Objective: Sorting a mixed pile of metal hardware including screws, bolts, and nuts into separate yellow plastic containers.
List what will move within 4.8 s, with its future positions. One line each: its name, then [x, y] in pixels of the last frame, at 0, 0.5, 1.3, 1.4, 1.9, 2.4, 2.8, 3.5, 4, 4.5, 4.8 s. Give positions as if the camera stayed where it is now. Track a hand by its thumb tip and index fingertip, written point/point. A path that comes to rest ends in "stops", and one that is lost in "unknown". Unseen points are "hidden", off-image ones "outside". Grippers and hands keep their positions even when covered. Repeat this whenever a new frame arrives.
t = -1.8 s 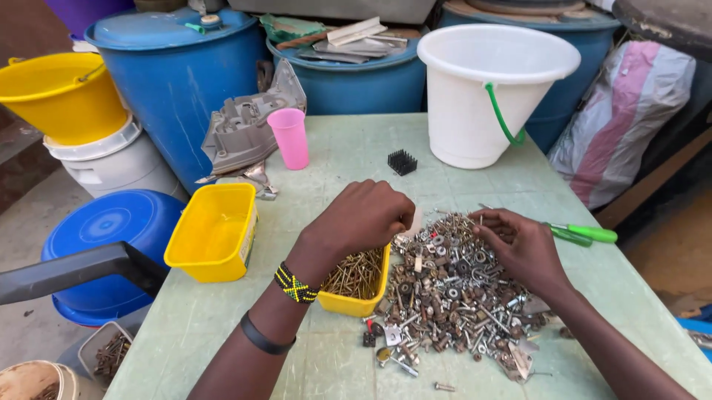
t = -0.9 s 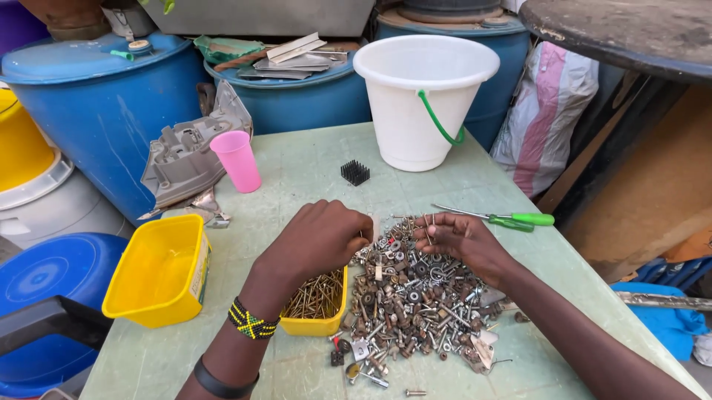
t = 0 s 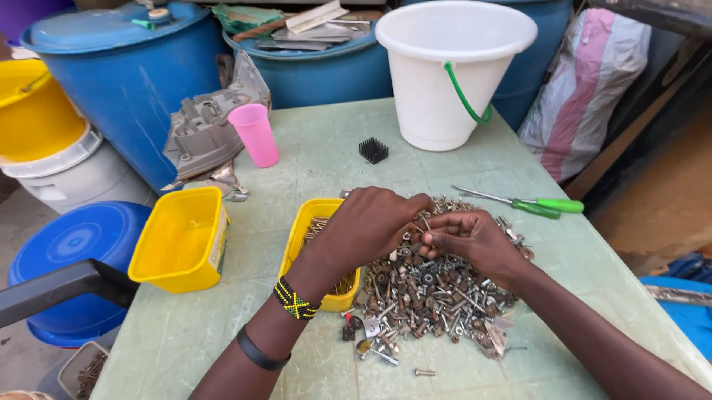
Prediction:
left hand: [399, 225]/[422, 202] [318, 189]/[323, 192] [388, 214]/[389, 207] [408, 228]/[411, 216] [410, 237]/[416, 236] [339, 203]/[336, 203] [341, 189]/[331, 198] [414, 234]/[407, 228] [386, 203]/[382, 203] [334, 206]/[334, 206] [331, 212]/[330, 212]
right hand: [424, 239]/[416, 227] [430, 230]/[421, 219] [429, 232]/[417, 214] [427, 236]/[417, 213] [422, 238]/[422, 208] [427, 235]/[415, 214] [425, 229]/[410, 215] [422, 245]/[420, 211] [451, 202]/[439, 197] stops

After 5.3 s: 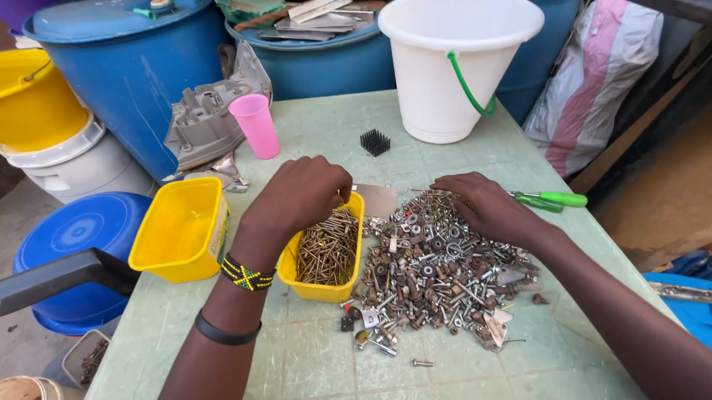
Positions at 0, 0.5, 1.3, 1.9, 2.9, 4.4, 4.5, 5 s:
small brass screw: hidden hidden hidden [441, 210] [428, 228] hidden hidden hidden
left hand: [339, 200]/[340, 202] [328, 198]/[332, 202] [330, 202]/[337, 205] [418, 220]/[419, 206] [422, 217]/[409, 226] [320, 192]/[321, 200] [325, 193]/[326, 200] [343, 204]/[347, 208]
right hand: [453, 201]/[435, 186] [434, 200]/[427, 201] [450, 197]/[440, 194] [449, 214]/[446, 200] [432, 222]/[423, 210] [435, 222]/[429, 209] [434, 223]/[428, 211] [438, 218]/[432, 208]

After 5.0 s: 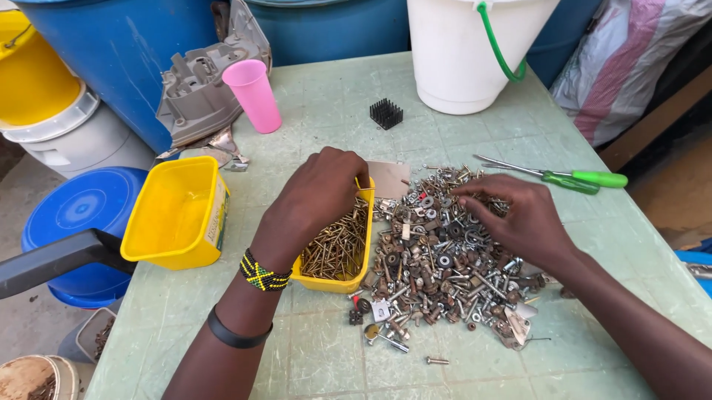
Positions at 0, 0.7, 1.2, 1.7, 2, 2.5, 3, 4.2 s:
left hand: [354, 184]/[359, 188] [333, 186]/[341, 186] [334, 193]/[345, 200] [337, 193]/[345, 203] [339, 192]/[349, 204] [338, 194]/[350, 207] [345, 201]/[359, 209] [420, 202]/[427, 187]
right hand: [462, 200]/[455, 189] [442, 225]/[430, 220] [435, 226]/[429, 219] [457, 199]/[450, 194] [498, 179]/[484, 163] [461, 203]/[463, 188] [464, 195]/[459, 191] [456, 202]/[444, 190]

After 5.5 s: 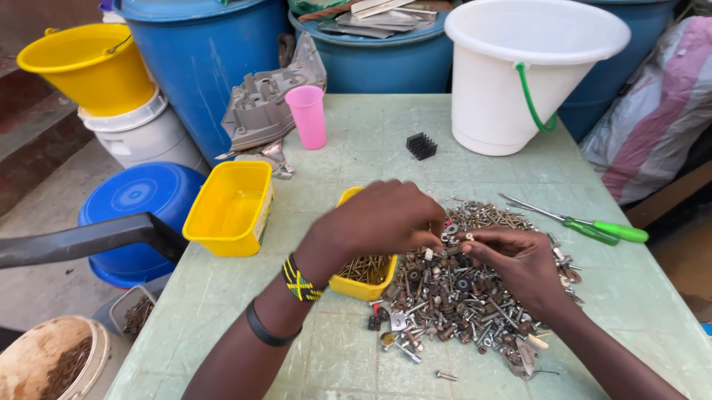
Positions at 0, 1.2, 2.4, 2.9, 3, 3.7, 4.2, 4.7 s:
left hand: [437, 239]/[433, 237] [371, 210]/[381, 211] [354, 209]/[348, 214] [340, 225]/[345, 219] [339, 229]/[345, 220] [382, 246]/[390, 232] [384, 242]/[392, 230] [378, 240]/[391, 235]
right hand: [467, 247]/[462, 235] [481, 236]/[477, 214] [480, 230]/[470, 224] [462, 277]/[453, 269] [457, 288]/[450, 274] [455, 299]/[452, 281] [454, 274]/[452, 266] [451, 277]/[451, 261]

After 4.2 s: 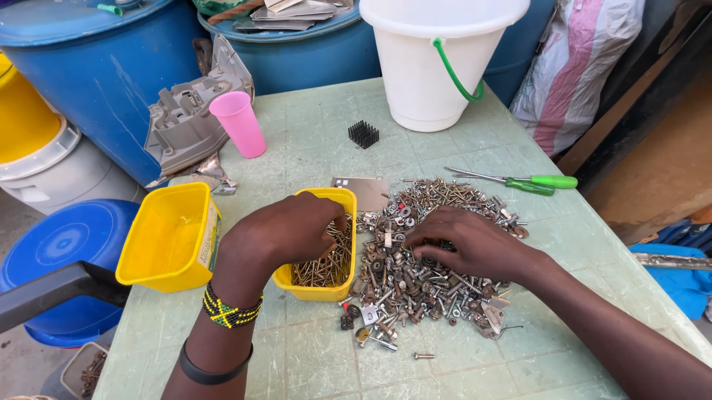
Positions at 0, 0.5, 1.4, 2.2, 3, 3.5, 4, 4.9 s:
left hand: [334, 241]/[341, 226] [328, 240]/[341, 231] [391, 230]/[387, 229] [267, 221]/[275, 210] [267, 261]/[259, 269] [250, 262]/[236, 263] [314, 245]/[318, 244] [307, 277]/[364, 234]
right hand: [407, 257]/[405, 248] [406, 260]/[405, 243] [418, 243]/[401, 225] [444, 201]/[430, 194] [437, 218]/[422, 208] [434, 219]/[419, 212] [429, 214]/[414, 208] [436, 221]/[425, 215]

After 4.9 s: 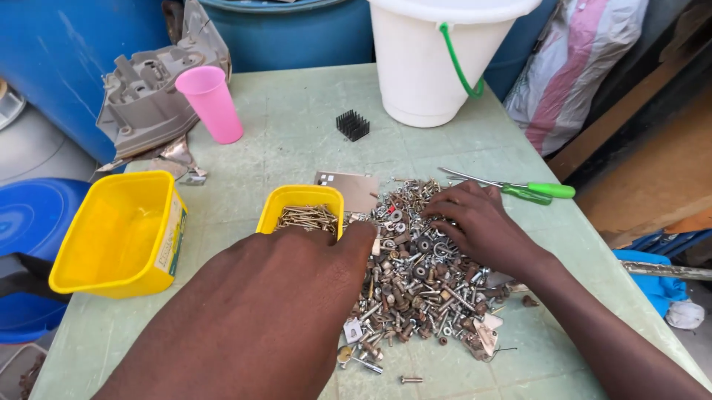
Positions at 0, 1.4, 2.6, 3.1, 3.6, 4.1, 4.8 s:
long brass screw: hidden hidden [436, 196] [444, 205] [335, 214] hidden hidden
long brass screw: hidden hidden [443, 197] [451, 198] [440, 202] [423, 205] hidden
left hand: [292, 301]/[362, 246] [402, 289]/[391, 287] [426, 191]/[398, 202] [436, 207]/[431, 215] [332, 216]/[336, 216] [264, 188]/[298, 171] [405, 210]/[385, 223]
right hand: [434, 225]/[421, 218] [444, 225]/[443, 218] [445, 208]/[438, 193] [458, 206]/[455, 192] [446, 211]/[442, 200] [436, 213]/[424, 201] [430, 226]/[417, 205]

